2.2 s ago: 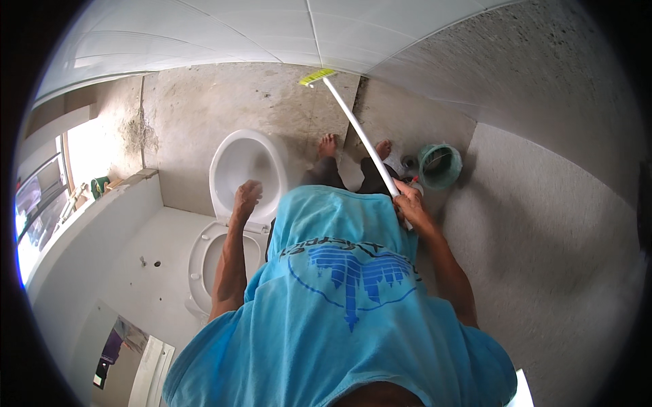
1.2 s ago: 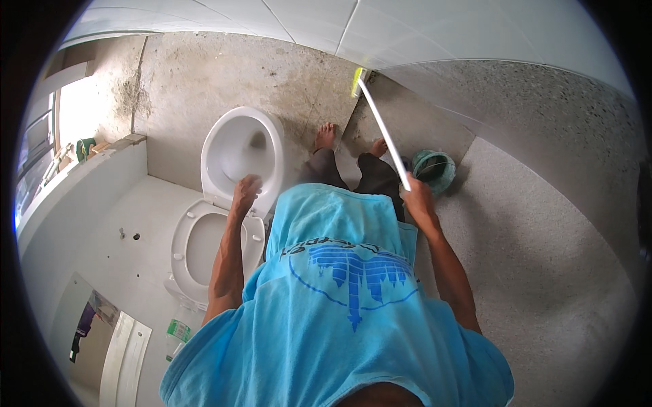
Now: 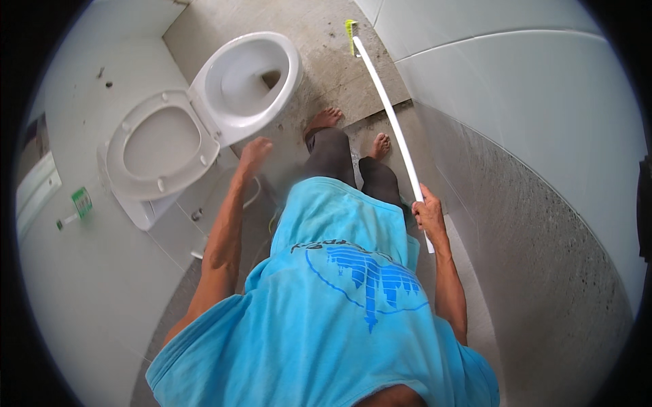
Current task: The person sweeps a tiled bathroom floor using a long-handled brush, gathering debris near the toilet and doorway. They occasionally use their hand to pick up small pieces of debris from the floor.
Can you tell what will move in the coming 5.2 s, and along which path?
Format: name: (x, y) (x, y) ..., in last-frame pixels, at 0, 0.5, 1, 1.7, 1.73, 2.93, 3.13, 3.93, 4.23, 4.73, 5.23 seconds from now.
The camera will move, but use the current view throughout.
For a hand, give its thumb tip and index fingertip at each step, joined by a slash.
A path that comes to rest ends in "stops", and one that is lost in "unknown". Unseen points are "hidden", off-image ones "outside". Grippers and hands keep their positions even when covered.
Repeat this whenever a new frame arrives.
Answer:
long white-handled brush with yellow bristles: (391, 114) (377, 147) (309, 167) (357, 142) (357, 138) (360, 152) (371, 115) (383, 80) (385, 106) (368, 74) (371, 71)
left hand: (270, 145)/(270, 143) (311, 220)/(311, 218) (295, 239)/(297, 236) (296, 240)/(298, 237) (297, 241)/(299, 238) (303, 241)/(306, 238) (298, 243)/(301, 240) (294, 239)/(297, 236) stops
right hand: (417, 205)/(417, 183) (414, 206)/(409, 182) (341, 189)/(337, 188) (400, 185)/(391, 167) (401, 182)/(392, 164) (411, 184)/(402, 166) (418, 151)/(409, 131) (423, 126)/(416, 107) (421, 161)/(417, 139) (402, 122)/(398, 102) (396, 118)/(396, 97)

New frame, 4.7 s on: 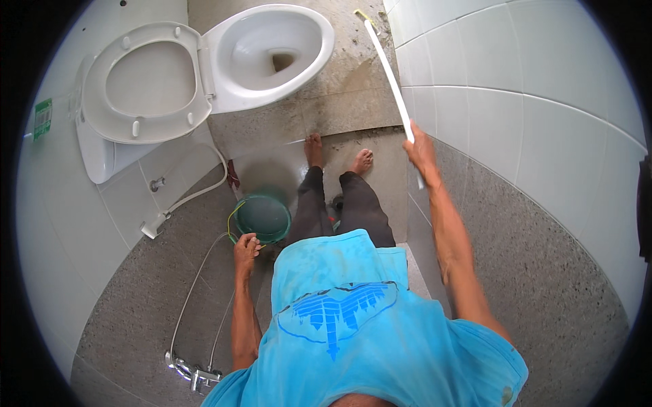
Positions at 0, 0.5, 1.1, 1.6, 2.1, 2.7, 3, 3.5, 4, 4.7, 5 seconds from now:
long white-handled brush with yellow bristles: (394, 89) (397, 87) (392, 77) (395, 101) (392, 162) (402, 196) stops
left hand: (255, 237)/(257, 235) (261, 234)/(262, 233) (264, 243)/(267, 242) (265, 240)/(267, 240) (264, 220)/(265, 218) (271, 210)/(272, 210) (270, 210)/(271, 210) (267, 205)/(267, 206) (266, 203)/(266, 204) stops
right hand: (411, 143)/(413, 123) (405, 138)/(410, 119) (396, 122)/(401, 107) (404, 172)/(406, 154) (409, 243)/(409, 226) (405, 263)/(404, 246) (401, 246)/(401, 231) (401, 248)/(401, 232) (401, 250)/(401, 235) (395, 238)/(391, 227) (399, 248)/(397, 234)

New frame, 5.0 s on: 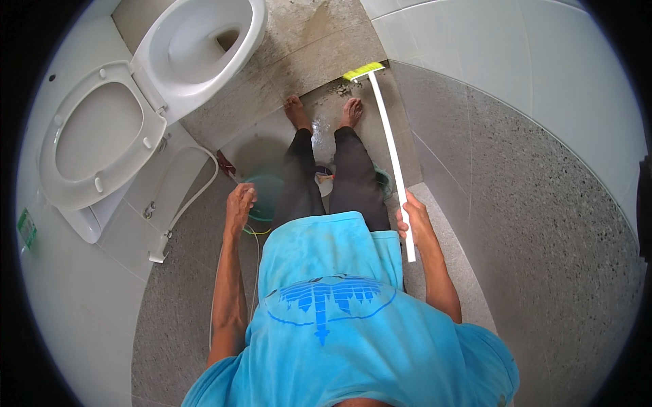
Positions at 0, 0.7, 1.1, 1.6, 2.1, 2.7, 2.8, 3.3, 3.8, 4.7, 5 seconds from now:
long white-handled brush with yellow bristles: (391, 142) (395, 137) (398, 148) (391, 150) (398, 142) (324, 109) (307, 105) (269, 96) (280, 94) (290, 83) (291, 83)
left hand: (253, 189)/(254, 186) (253, 189)/(255, 186) (261, 180)/(262, 176) (261, 183)/(262, 181) (277, 171)/(277, 166) (338, 130)/(333, 119) (317, 112)/(315, 107) (247, 108)/(258, 106) (254, 115)/(263, 110) (255, 109)/(267, 105) (256, 108)/(267, 105)
right hand: (406, 204)/(401, 186) (406, 198)/(402, 181) (410, 211)/(410, 191) (409, 213)/(412, 191) (412, 203)/(406, 188) (340, 156)/(322, 150) (350, 150)/(332, 145) (387, 118)/(390, 106) (381, 82)/(389, 72) (383, 76)/(387, 67) (383, 78)/(386, 68)

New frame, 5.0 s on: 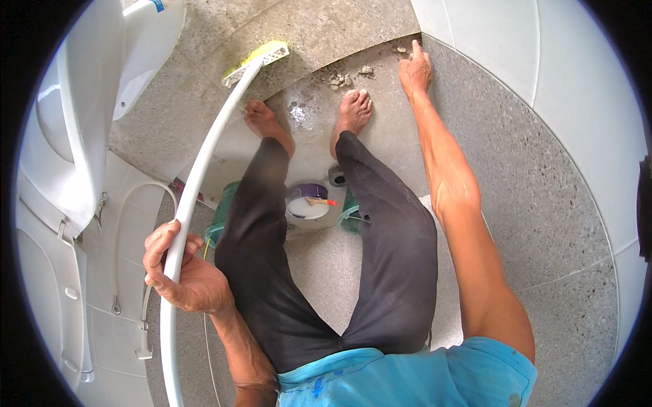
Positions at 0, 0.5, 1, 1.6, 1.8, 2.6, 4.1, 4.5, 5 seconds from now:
long white-handled brush with yellow bristles: (209, 144) (209, 145) (208, 141) (207, 140) (209, 138) hidden (188, 208) (192, 181) (193, 169)
right hand: (408, 60)/(412, 43) (406, 51)/(418, 37) (405, 53)/(407, 40) (413, 70)/(420, 57) (401, 66)/(405, 47) (410, 61)/(410, 46) (366, 99)/(369, 93) (356, 78)/(371, 69) (336, 72)/(347, 64)

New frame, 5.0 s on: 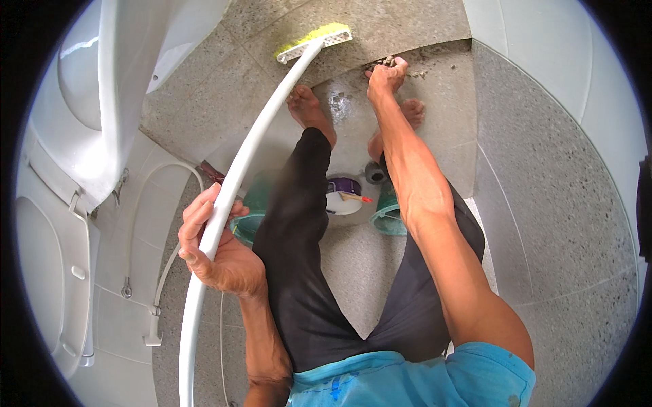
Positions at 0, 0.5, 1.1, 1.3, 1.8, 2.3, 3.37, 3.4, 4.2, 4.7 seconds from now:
long white-handled brush with yellow bristles: (251, 142) (250, 142) (243, 151) (241, 160) (250, 140) (250, 137) (250, 138) (251, 138) stops
left hand: (185, 254)/(212, 204) (183, 254)/(211, 205) (185, 250)/(211, 202) (185, 251)/(212, 204) (182, 249)/(209, 199) (179, 251)/(207, 201) (179, 251)/(205, 203) (180, 250)/(206, 202) (181, 248)/(204, 200) (178, 248)/(200, 198)
right hand: (381, 68)/(393, 61) (368, 65)/(383, 61) (375, 42)/(383, 31) (399, 13)/(396, 3) (370, 77)/(371, 77) (373, 61)/(387, 59) (446, 73)/(449, 60) (443, 72)/(445, 59) (408, 60)/(412, 52) (390, 61)/(399, 54)

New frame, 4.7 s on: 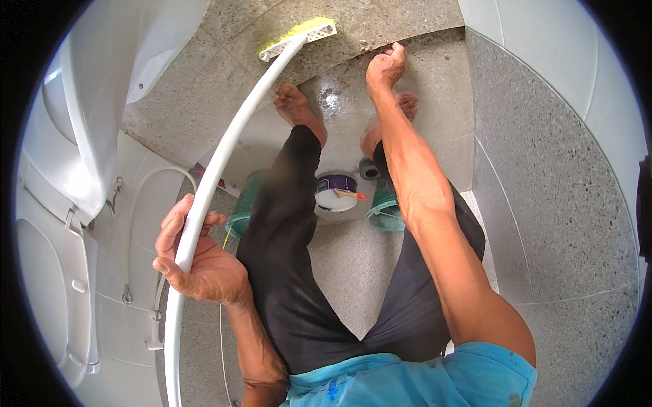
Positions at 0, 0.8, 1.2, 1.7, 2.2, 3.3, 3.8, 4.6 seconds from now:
right hand: (381, 53)/(390, 46) (380, 3)/outside (365, 44)/(374, 45) (441, 54)/(443, 46) (422, 58)/(423, 47) (370, 55)/(365, 55) (378, 47)/(387, 46) (409, 66)/(404, 66)

